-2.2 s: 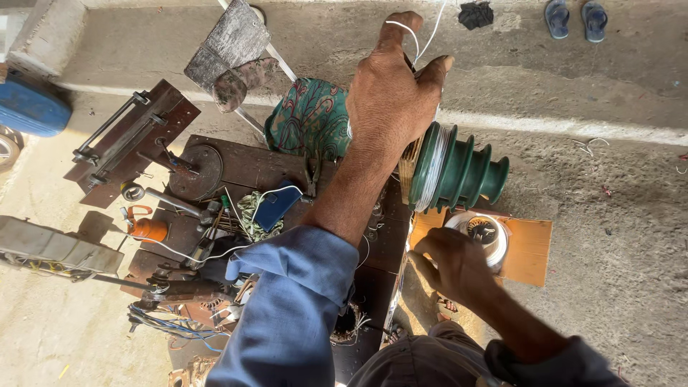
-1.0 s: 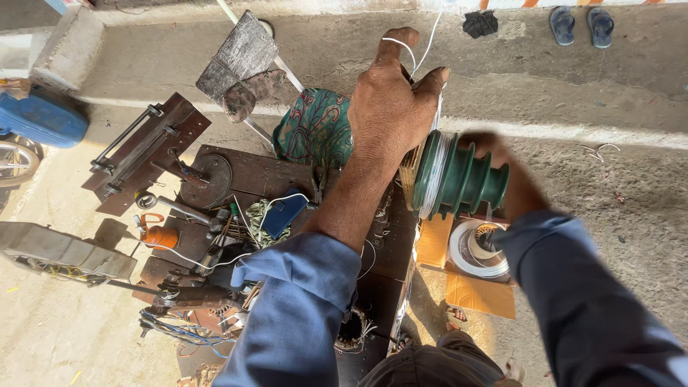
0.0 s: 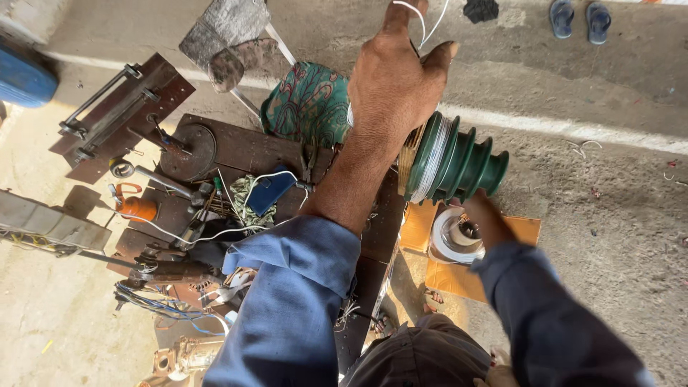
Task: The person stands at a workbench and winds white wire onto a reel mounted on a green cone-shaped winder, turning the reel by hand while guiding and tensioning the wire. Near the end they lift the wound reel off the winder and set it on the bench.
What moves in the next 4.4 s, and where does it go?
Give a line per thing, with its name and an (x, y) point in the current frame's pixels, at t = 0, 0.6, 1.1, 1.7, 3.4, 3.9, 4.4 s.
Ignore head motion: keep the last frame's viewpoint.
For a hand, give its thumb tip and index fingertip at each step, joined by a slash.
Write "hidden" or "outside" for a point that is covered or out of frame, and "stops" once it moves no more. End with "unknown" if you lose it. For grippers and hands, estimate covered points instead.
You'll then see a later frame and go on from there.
left hand: (451, 48)/(419, 4) (454, 50)/(423, 4) (450, 56)/(425, 13) (447, 58)/(423, 15) (448, 59)/(425, 21) stops
right hand: (438, 168)/(440, 178) (486, 107)/(514, 104) (417, 229)/(419, 229) (443, 160)/(445, 164) (417, 234)/(420, 236) (444, 155)/(443, 154) (469, 149)/(477, 144)

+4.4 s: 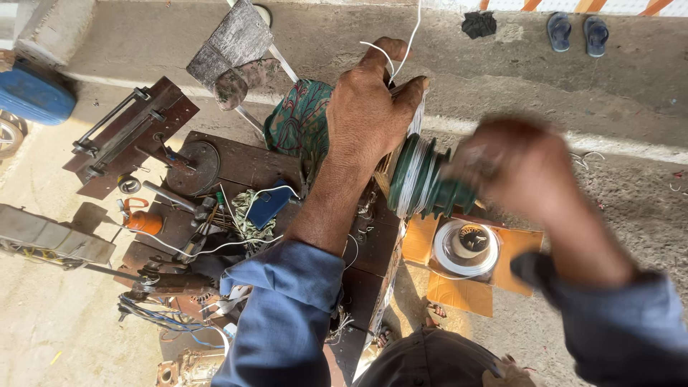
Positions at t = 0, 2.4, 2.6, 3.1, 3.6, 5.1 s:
right hand: (454, 165)/(463, 161) (445, 161)/(443, 161) (411, 248)/(413, 243) (440, 171)/(441, 180) (453, 142)/(462, 142) (450, 124)/(465, 129)

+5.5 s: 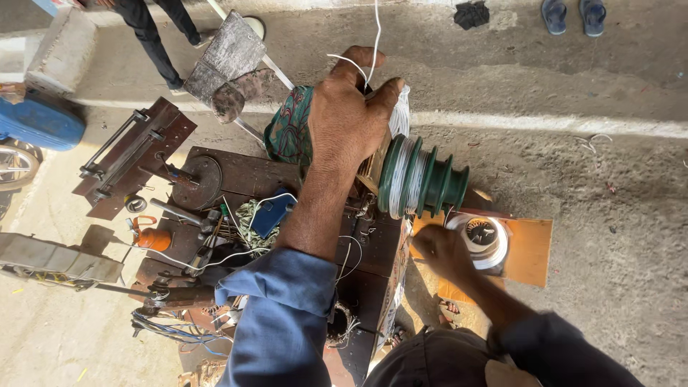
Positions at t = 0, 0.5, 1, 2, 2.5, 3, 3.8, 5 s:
right hand: (412, 241)/(416, 242) (441, 148)/(441, 152) (430, 186)/(440, 178) (435, 163)/(436, 166) (444, 137)/(459, 137) (404, 260)/(409, 259) (412, 256)/(419, 260) (438, 168)/(437, 164)

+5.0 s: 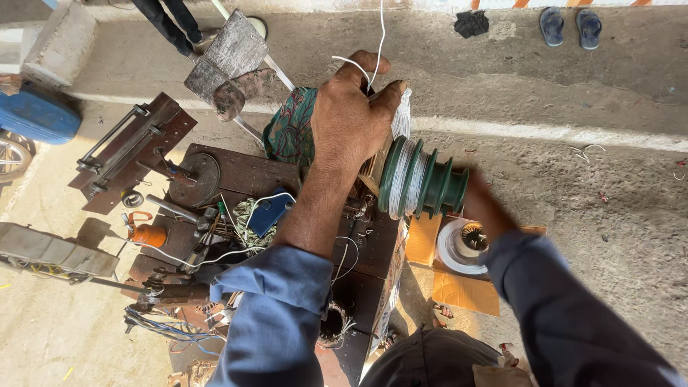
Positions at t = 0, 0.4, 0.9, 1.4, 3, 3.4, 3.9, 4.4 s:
right hand: (438, 172)/(437, 167) (427, 206)/(435, 207) (406, 253)/(413, 253) (440, 161)/(440, 167) (422, 206)/(423, 205) (440, 153)/(450, 154) (411, 255)/(421, 260) (425, 189)/(429, 190)

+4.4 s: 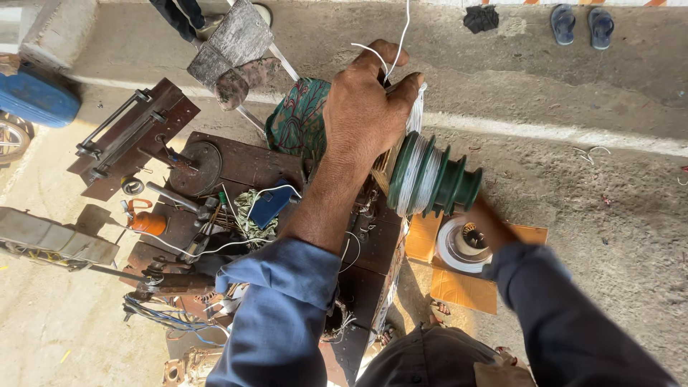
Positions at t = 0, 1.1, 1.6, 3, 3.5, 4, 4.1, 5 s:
right hand: (431, 185)/(435, 186) (407, 267)/(416, 267) (427, 198)/(430, 198) (444, 151)/(449, 157) (456, 156)/(460, 150) (423, 256)/(428, 255) (451, 171)/(463, 169) (448, 120)/(460, 127)

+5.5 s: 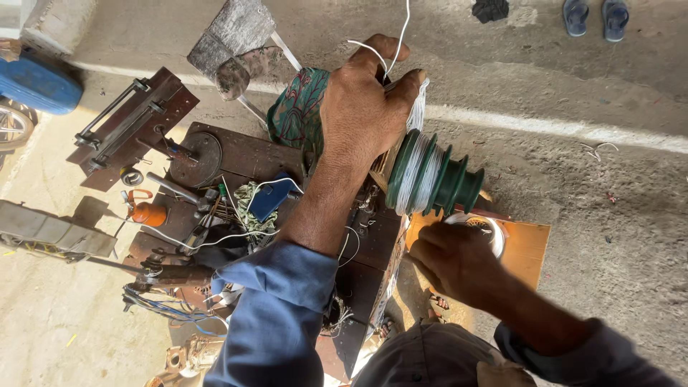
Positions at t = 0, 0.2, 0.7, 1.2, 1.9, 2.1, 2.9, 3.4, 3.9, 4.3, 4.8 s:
right hand: (416, 248)/(428, 250) (448, 143)/(472, 139) (415, 258)/(422, 258) (428, 196)/(431, 194) (426, 203)/(428, 200) (416, 251)/(424, 253) (420, 246)/(428, 250) (429, 199)/(435, 205) (448, 125)/(467, 128) (405, 254)/(409, 254) (435, 166)/(441, 172)

